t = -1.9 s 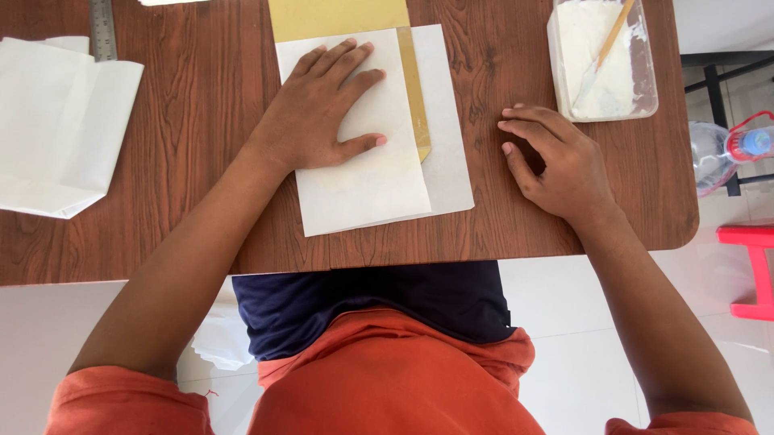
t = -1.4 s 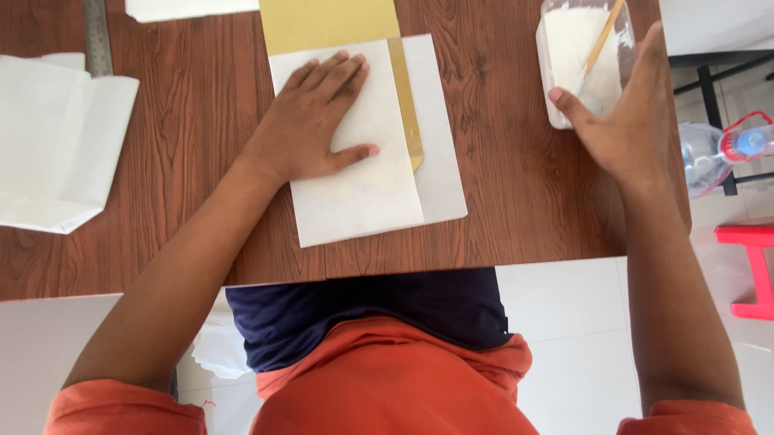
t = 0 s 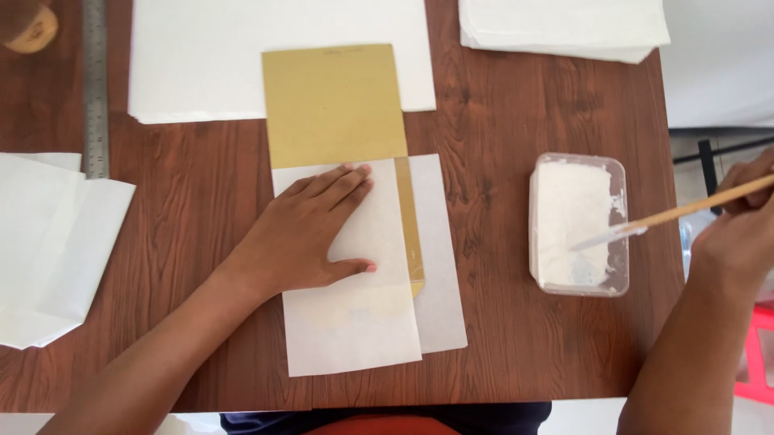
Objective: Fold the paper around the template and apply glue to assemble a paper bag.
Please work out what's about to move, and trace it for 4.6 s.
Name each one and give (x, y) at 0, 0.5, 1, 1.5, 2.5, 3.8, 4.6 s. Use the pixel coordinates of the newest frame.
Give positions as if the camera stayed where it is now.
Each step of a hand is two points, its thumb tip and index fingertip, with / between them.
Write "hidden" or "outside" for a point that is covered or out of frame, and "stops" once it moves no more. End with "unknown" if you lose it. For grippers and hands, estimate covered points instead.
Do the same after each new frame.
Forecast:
wooden glue brush: (689, 209) (629, 218) (434, 121) (440, 223) (461, 133) (477, 206) (472, 121)
white paper sheet folded into a bag: (369, 266) (356, 258) (349, 249) (350, 248) (361, 245) stops
left hand: (374, 265)/(369, 180) (375, 286)/(361, 180) (372, 285)/(349, 169) (375, 286)/(351, 167) (381, 285)/(358, 162) stops
right hand: (772, 159)/(759, 190) (736, 133)/(725, 162) (443, 95)/(447, 131) (483, 231)/(492, 225) (473, 114)/(473, 141) (460, 200)/(474, 189) (479, 111)/(478, 132)

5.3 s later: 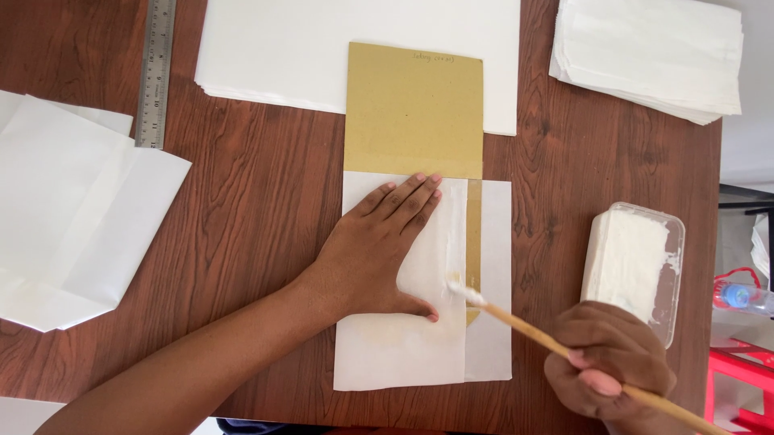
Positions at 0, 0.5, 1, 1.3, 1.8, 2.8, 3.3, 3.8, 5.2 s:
wooden glue brush: (580, 359) (599, 256) (532, 383) outside (573, 411) (610, 414) outside (609, 349) (548, 399)
white paper sheet folded into a bag: (424, 280) (426, 277) (425, 278) (423, 276) (428, 274) (428, 275) (422, 267) stops
right hand: (597, 370)/(591, 363) (601, 251)/(580, 275) outside/(570, 418) outside outside/(588, 420) outside outside (652, 384)/(690, 399) outside

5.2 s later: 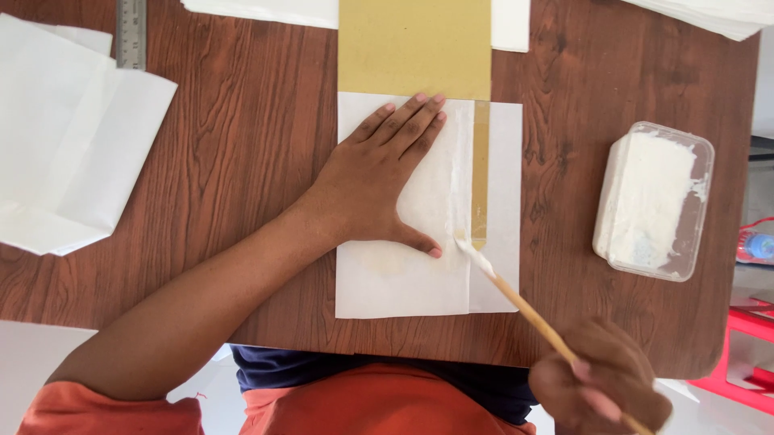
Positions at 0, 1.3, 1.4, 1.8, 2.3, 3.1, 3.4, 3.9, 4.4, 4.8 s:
wooden glue brush: (556, 342) (694, 148) stops
white paper sheet folded into a bag: (428, 205) (429, 211) (428, 212) (424, 226) (418, 225) (420, 221) (417, 222) (402, 224) stops
left hand: (440, 260)/(442, 113) (445, 265)/(452, 119) (443, 266)/(449, 120) (435, 269)/(437, 126) stops
right hand: (613, 376)/(597, 375) (495, 272)/(516, 239) (492, 277)/(504, 241) (545, 253)/(519, 243) (500, 290)/(499, 288) (502, 247)/(531, 209) (491, 218)/(505, 210) (462, 189)/(491, 215) (453, 187)/(471, 211) (453, 190)/(469, 211)

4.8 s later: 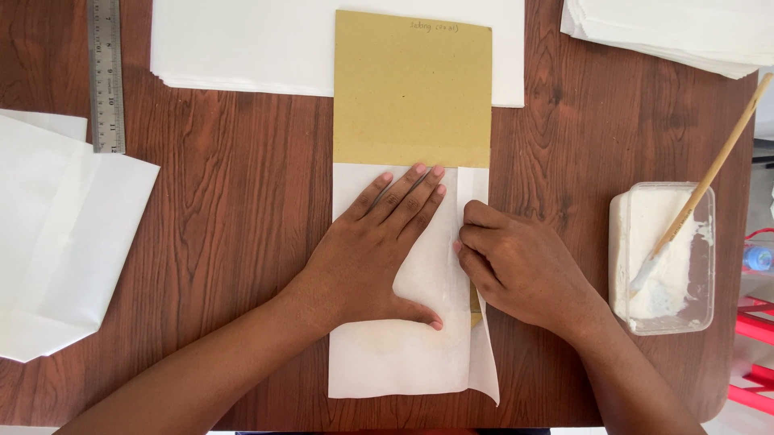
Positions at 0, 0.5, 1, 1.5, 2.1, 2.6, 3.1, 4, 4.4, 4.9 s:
white paper sheet folded into a bag: (410, 282) (410, 282) (409, 282) (416, 288) (407, 272) (405, 271) (397, 275) (392, 278) (398, 272) (421, 285)
left hand: (445, 330)/(442, 186) (444, 330)/(443, 186) (444, 334)/(443, 186) (450, 331)/(448, 186) (446, 308)/(438, 167) (441, 317)/(433, 169) (438, 311)/(426, 172) (398, 195)/(433, 165) (401, 192)/(440, 164) (401, 403)/(405, 335)
right hand: (461, 243)/(478, 263) (516, 224)/(504, 207) (480, 235)/(462, 183) (500, 344)/(498, 265) (478, 362)/(476, 374) (455, 367)/(457, 372) (496, 389)/(481, 370) outside/(418, 359) outside/(424, 421) (533, 359)/(524, 331)

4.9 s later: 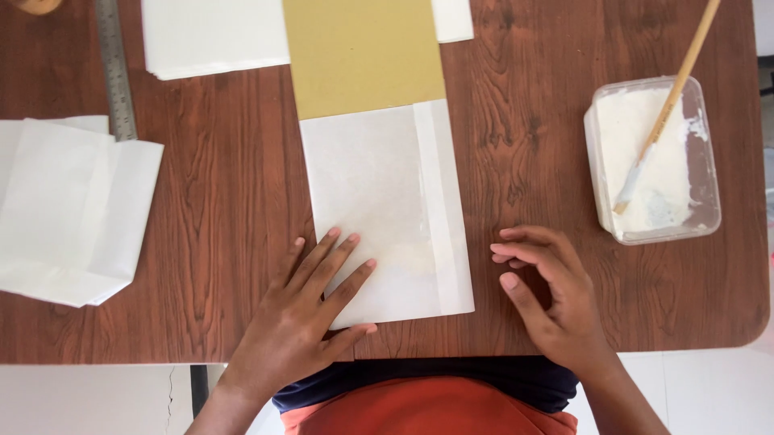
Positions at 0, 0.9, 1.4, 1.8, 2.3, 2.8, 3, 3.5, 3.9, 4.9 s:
white paper sheet folded into a bag: (386, 214) (374, 218) (370, 238) (367, 243) (375, 241) (376, 242) (376, 242) (377, 231) stops
left hand: (380, 326)/(374, 261) (331, 301)/(364, 265) (318, 294)/(372, 226) (338, 287)/(371, 212) (385, 266)/(386, 262) (378, 263)/(376, 255) (379, 240)/(377, 241) (381, 231)/(382, 230) (379, 212)/(372, 215) (359, 220)/(374, 210)
right hand: (509, 275)/(497, 249) (521, 272)/(511, 246) (489, 268)/(477, 250) (393, 271)/(392, 254) (413, 258)/(420, 258) (410, 255)/(416, 256) (407, 248)/(407, 245) (412, 235)/(415, 241) (404, 222)/(412, 230) (405, 225)/(411, 228)

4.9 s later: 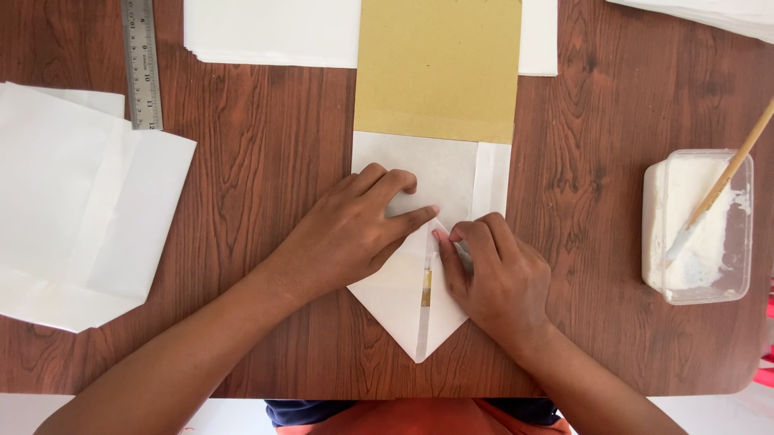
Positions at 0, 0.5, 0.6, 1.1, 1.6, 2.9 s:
wooden glue brush: (733, 167) (733, 167) (733, 167) (733, 167) (733, 167) outside
white paper sheet folded into a bag: (428, 237) (427, 237) (427, 238) (428, 245) (432, 248) (441, 250)
left hand: (406, 225)/(425, 217) (410, 229)/(431, 216) (409, 230)/(428, 215) (410, 236)/(428, 217) (416, 235)/(433, 219) (415, 268)/(444, 227)
right hand: (449, 235)/(458, 239) (456, 232)/(452, 238) (457, 240)/(455, 245) (444, 296)/(442, 261) (614, 313)/(611, 283) outside

